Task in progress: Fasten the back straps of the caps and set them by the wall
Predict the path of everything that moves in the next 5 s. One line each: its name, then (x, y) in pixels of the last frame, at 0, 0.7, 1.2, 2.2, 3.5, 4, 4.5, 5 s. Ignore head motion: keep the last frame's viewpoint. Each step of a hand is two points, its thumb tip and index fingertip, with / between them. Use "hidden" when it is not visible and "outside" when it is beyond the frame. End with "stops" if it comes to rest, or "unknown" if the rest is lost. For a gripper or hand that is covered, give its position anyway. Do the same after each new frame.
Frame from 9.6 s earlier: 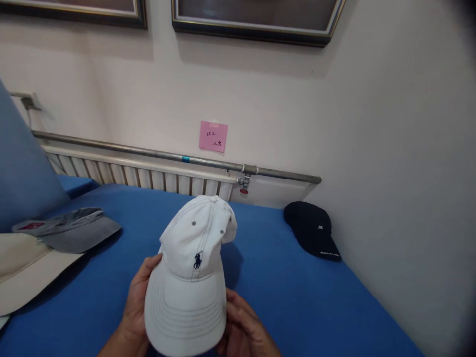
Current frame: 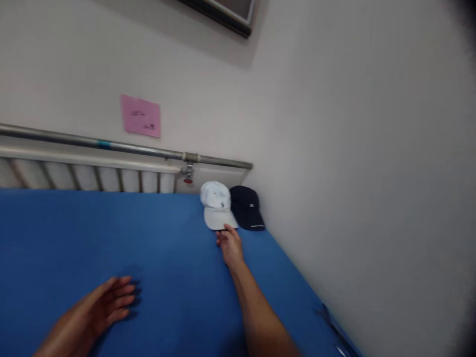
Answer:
gray cap with red logo: hidden outside (158, 231) (150, 309) (151, 307) (142, 296) (149, 294) (148, 296)
left hand: (127, 277)/(133, 276) outside (99, 286)/(96, 277) unknown
right hand: (227, 232)/(228, 226) (199, 241)/(197, 240) (201, 248)/(201, 243) (189, 290)/(181, 276) (196, 339)/(184, 346) (155, 314)/(151, 317) (154, 308)/(159, 312) (143, 321)/(151, 313)

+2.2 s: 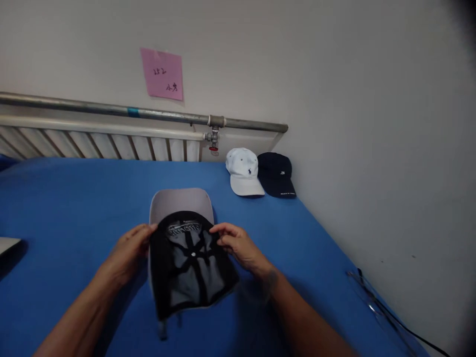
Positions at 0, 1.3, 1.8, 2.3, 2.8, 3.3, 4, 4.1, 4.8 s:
gray cap with red logo: (187, 253) (189, 250) (182, 241) (186, 241) stops
right hand: (219, 242)/(211, 231) (231, 276)/(221, 280) (194, 255)/(191, 257) (192, 251)/(196, 255) (185, 260)/(189, 255) (189, 253)/(193, 252) (189, 250)/(194, 258) (188, 252)/(194, 260) (184, 258)/(187, 258)

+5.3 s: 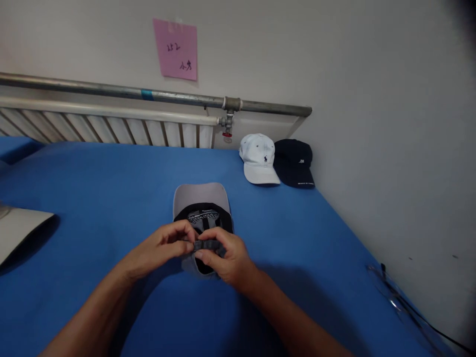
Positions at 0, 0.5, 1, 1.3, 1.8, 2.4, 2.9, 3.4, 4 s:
left hand: (195, 245)/(193, 245) (189, 244)/(184, 252) (178, 243)/(173, 248) (183, 248)/(179, 253) (197, 250)/(204, 240) (198, 252)/(204, 254) (198, 253)/(197, 251) (199, 253)/(197, 251) (203, 258)/(200, 258)
right hand: (197, 253)/(198, 243) (197, 258)/(197, 248) (199, 259)/(198, 249) (199, 260)/(197, 245) (211, 238)/(211, 229) (215, 237)/(215, 232) (208, 244)/(206, 244) (210, 248)/(210, 248) (210, 252)/(207, 253)

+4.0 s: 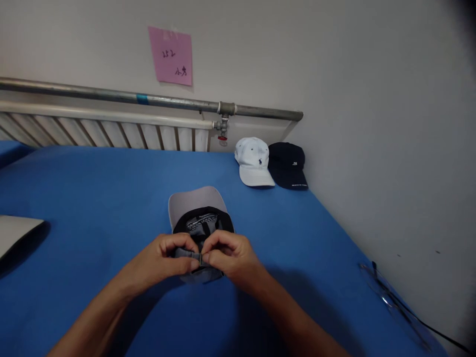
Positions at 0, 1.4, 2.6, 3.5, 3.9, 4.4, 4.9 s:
left hand: (199, 262)/(196, 261) (196, 260)/(193, 260) (198, 249)/(193, 257) (191, 242)/(189, 256) (195, 263)/(185, 271) (197, 263)/(184, 275) (198, 261)/(189, 273)
right hand: (206, 255)/(203, 256) (193, 270)/(194, 258) (198, 261)/(193, 253) (196, 265)/(192, 257) (201, 267)/(191, 257) (210, 253)/(203, 254) (212, 249)/(210, 250)

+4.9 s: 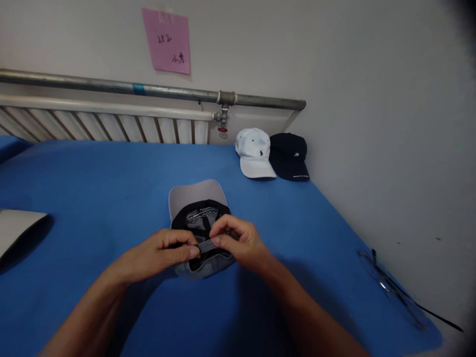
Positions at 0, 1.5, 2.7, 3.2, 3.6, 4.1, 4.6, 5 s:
left hand: (201, 250)/(192, 262) (197, 249)/(196, 253) (203, 247)/(199, 252) (203, 244)/(190, 258) (204, 256)/(199, 262) (202, 255)/(196, 259) (199, 252)/(187, 249) (198, 249)/(182, 253)
right hand: (214, 239)/(213, 239) (232, 226)/(232, 222) (231, 221)/(233, 219) (228, 223)/(227, 223) (215, 245)/(207, 243) (205, 262)/(196, 249) (204, 258)/(199, 250) (206, 253)/(200, 248)

